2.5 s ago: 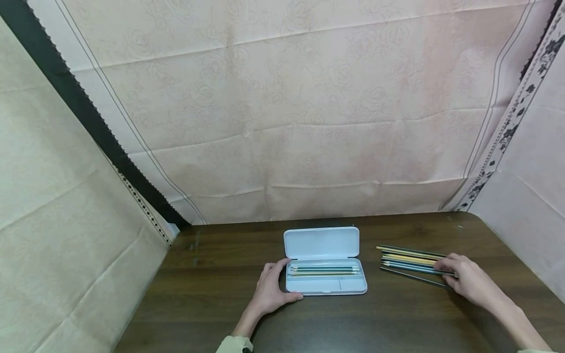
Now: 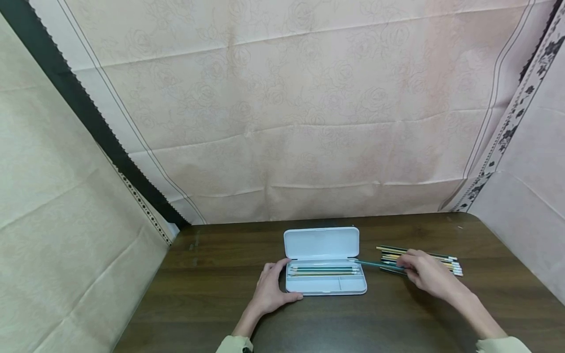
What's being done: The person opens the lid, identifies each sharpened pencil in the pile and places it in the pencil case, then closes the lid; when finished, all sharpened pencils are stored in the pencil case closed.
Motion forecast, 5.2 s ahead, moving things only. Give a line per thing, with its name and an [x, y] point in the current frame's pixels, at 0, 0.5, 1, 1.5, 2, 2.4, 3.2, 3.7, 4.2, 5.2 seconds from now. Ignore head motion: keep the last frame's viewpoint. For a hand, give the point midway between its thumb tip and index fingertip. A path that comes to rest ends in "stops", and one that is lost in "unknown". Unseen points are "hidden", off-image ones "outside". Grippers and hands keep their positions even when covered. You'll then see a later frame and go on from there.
teal sharpened pencil: [385, 266] [372, 266] [360, 267] [345, 267] [333, 268] [327, 269] stops
right hand: [400, 269] [383, 269] [371, 270] [361, 269] [351, 269] [345, 270] [337, 271] [357, 263] [405, 263] [436, 273]

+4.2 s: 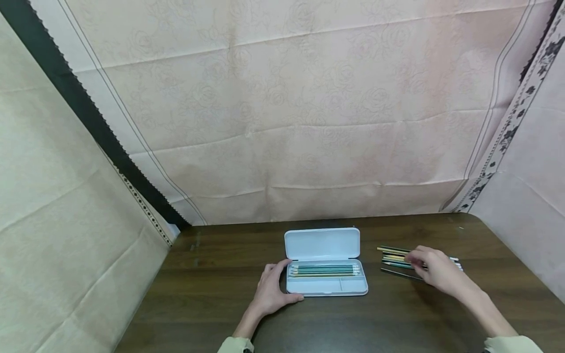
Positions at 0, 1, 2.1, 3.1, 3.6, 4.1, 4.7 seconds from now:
teal sharpened pencil: [424, 267] [424, 267] [420, 267] [418, 270] [408, 268] [396, 270] [380, 269]
right hand: [406, 264] [437, 274] [437, 275] [437, 276] [425, 273] [411, 272] [395, 273]

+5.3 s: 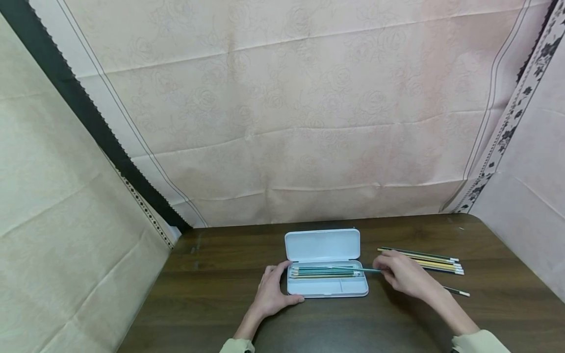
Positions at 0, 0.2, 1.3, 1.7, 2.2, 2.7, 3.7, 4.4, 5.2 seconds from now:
teal sharpened pencil: [361, 269] [355, 269] [327, 274] stops
right hand: [377, 273] [371, 272] [342, 273] [339, 274] [360, 268] [405, 263] [434, 265] stops

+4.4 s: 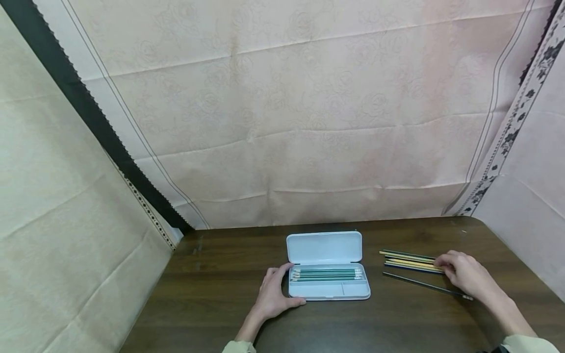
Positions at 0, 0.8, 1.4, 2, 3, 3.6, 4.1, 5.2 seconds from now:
yellow sharpened pencil: [422, 264] [421, 264] [420, 265] [418, 262] [403, 266] [387, 267] [370, 269] [339, 270]
right hand: [437, 268] [438, 267] [437, 269] [437, 268] [414, 269] [397, 270] [379, 272] [350, 272]

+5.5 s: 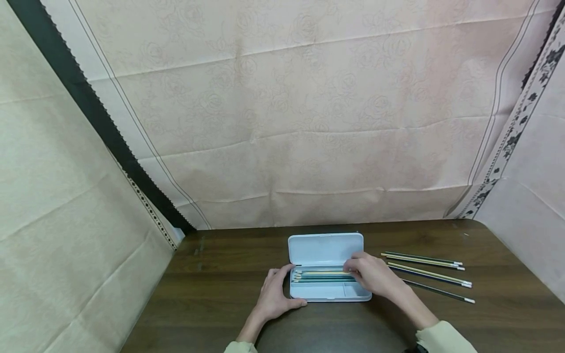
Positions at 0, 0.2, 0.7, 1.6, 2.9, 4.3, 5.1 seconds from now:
light blue pencil case: [328, 267] [328, 267] [328, 267] [328, 267] [329, 269] [330, 275] [331, 279]
right hand: [346, 275] [343, 275] [339, 276] [359, 241] [359, 240] [358, 256] [358, 279]

